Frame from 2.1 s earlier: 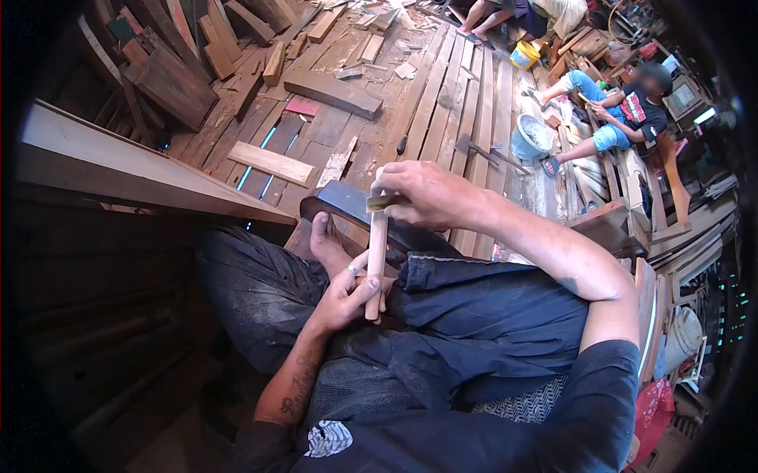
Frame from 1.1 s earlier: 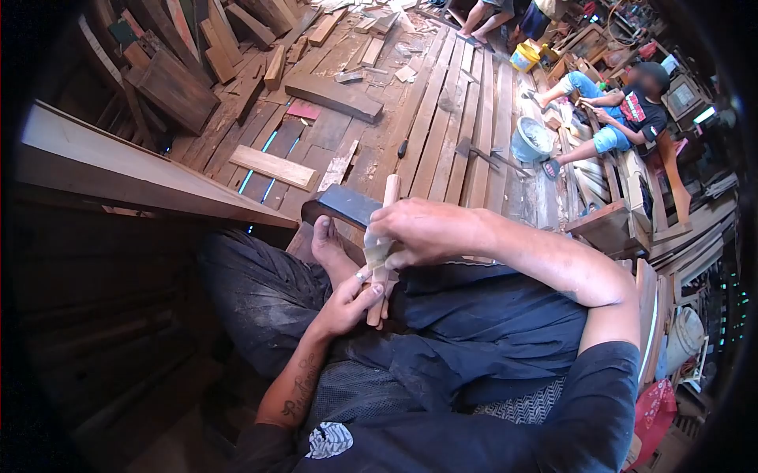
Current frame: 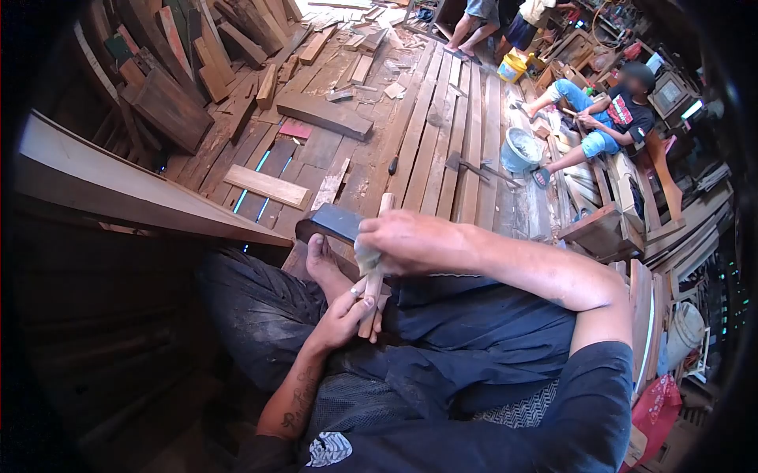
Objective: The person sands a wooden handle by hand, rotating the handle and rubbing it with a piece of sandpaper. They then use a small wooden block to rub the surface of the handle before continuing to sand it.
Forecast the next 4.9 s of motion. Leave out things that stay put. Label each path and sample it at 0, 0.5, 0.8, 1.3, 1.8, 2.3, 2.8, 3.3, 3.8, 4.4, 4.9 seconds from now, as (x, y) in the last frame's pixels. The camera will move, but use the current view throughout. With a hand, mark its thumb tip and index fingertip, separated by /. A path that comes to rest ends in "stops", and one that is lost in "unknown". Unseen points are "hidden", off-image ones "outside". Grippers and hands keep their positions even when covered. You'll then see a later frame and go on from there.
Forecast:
folded piece of sandpaper: (367, 255) (366, 238) (363, 253) (370, 227) (369, 252) (364, 260) (370, 234) (362, 261) (359, 251) (359, 261) (363, 249)
right hand: (387, 258)/(376, 247) (386, 246)/(373, 233) (380, 257)/(372, 245) (386, 239)/(374, 226) (387, 256)/(374, 238) (384, 261)/(369, 244) (380, 244)/(369, 224) (380, 272)/(367, 252) (374, 258)/(363, 240) (377, 271)/(366, 254) (377, 261)/(366, 242)

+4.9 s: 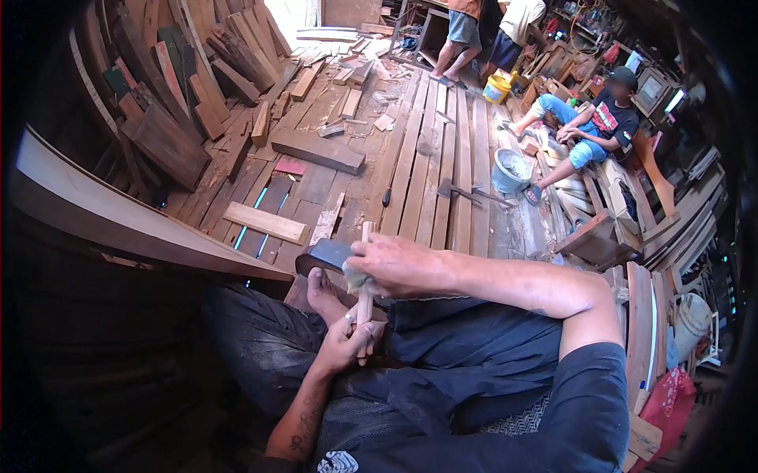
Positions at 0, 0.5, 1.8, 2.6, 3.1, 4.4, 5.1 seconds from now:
folded piece of sandpaper: (358, 279) (358, 261) (355, 280) (356, 285) (357, 270) (354, 278) (356, 270)
left hand: (370, 323)/(375, 314) (369, 322)/(375, 310) (370, 323)/(377, 315) (369, 323)/(376, 311) (368, 321)/(375, 322) (363, 319)/(372, 324) (362, 320)/(369, 328)
right hand: (372, 289)/(361, 273) (368, 273)/(360, 256) (370, 280)/(357, 269) (374, 285)/(360, 275) (370, 277)/(359, 263) stops

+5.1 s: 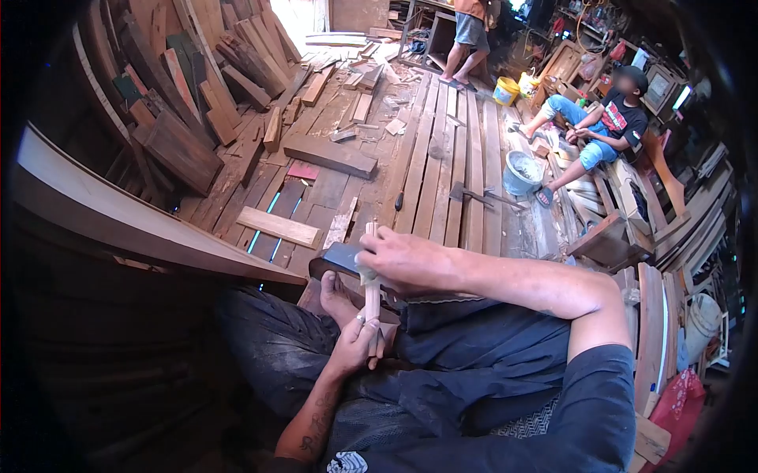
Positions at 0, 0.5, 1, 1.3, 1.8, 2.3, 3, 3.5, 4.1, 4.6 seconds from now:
folded piece of sandpaper: (368, 273) (370, 298) (370, 289) (368, 294) (367, 297) (367, 308) (367, 304) (367, 300) (365, 306) (364, 295)
right hand: (383, 283)/(371, 270) (386, 304)/(372, 288) (385, 303)/(375, 283) (384, 309)/(375, 290) (382, 314)/(374, 291) (381, 320)/(374, 298) (380, 311)/(372, 290) (380, 314)/(373, 289) (379, 312)/(369, 294) (379, 300)/(368, 283)

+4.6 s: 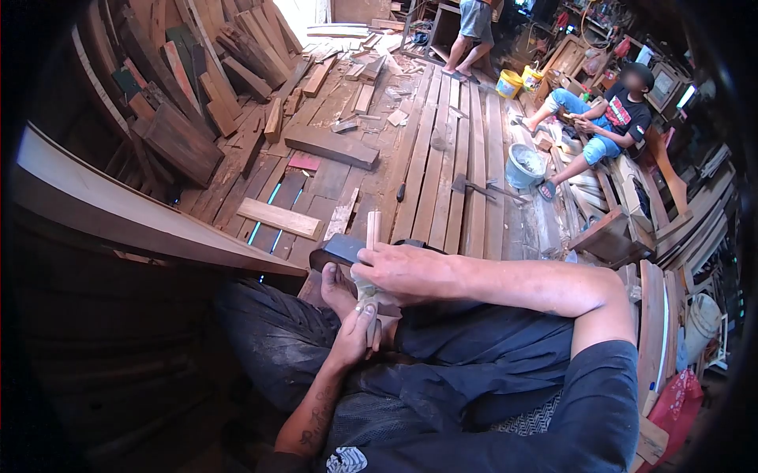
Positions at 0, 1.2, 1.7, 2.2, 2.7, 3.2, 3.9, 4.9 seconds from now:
folded piece of sandpaper: (365, 287) (366, 283) (363, 301) (365, 299) (363, 291) (364, 299) (369, 268) (375, 234)
left hand: (368, 306)/(379, 320) (367, 305)/(378, 325) (365, 309)/(376, 330) (367, 308)/(376, 326) (366, 307)/(381, 321) (368, 313)/(377, 329) (371, 307)/(383, 319) (386, 316)/(390, 311)
right hand: (380, 293)/(369, 276) (378, 299)/(369, 273) (376, 299)/(362, 285) (377, 300)/(363, 286) (377, 298)/(366, 279) (378, 311)/(367, 288) (380, 278)/(374, 256) (384, 247)/(381, 229)

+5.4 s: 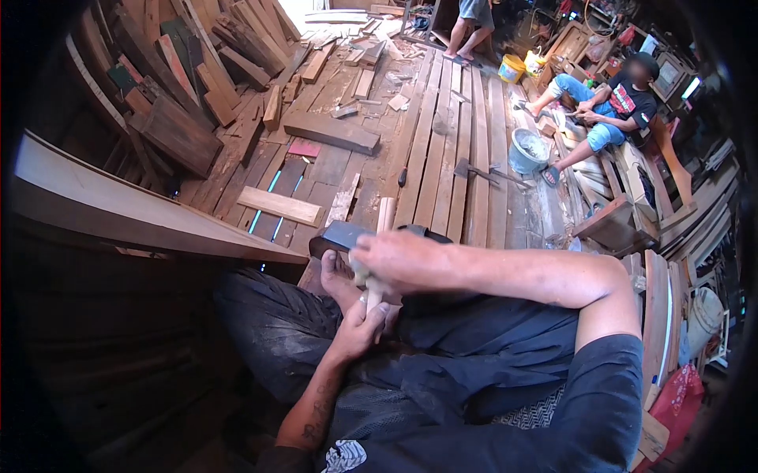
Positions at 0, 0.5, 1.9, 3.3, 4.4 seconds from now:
folded piece of sandpaper: (364, 272) (361, 262) (359, 267) (376, 223) (378, 244)
right hand: (378, 275)/(368, 261) (382, 265)/(368, 250) (377, 264)/(370, 252) (394, 224)/(384, 215) (400, 241)/(380, 229)

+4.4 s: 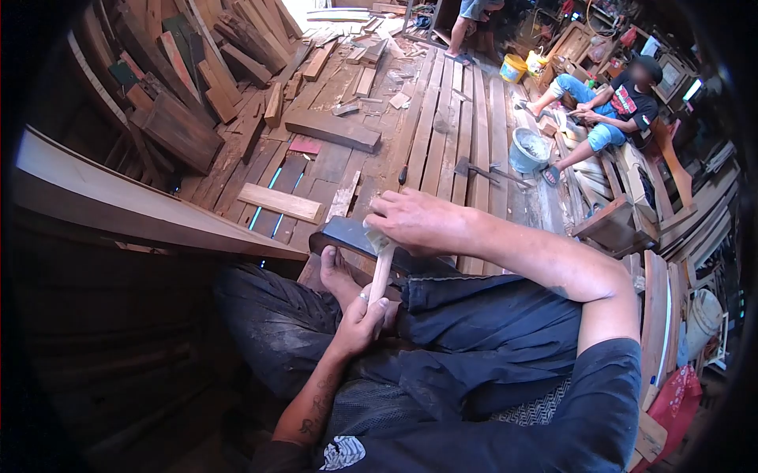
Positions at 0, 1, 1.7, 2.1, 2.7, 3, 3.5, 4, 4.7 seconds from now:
folded piece of sandpaper: (378, 239) (384, 243) (389, 214) (387, 230) (382, 239) (383, 242) (385, 233) (380, 256) (387, 228)
right hand: (400, 236)/(380, 224) (401, 240)/(383, 237) (407, 217)/(390, 211) (408, 229)/(383, 224) (405, 238)/(379, 233) (401, 239)/(378, 235) (399, 236)/(381, 231) (403, 252)/(377, 247) (402, 222)/(379, 215)

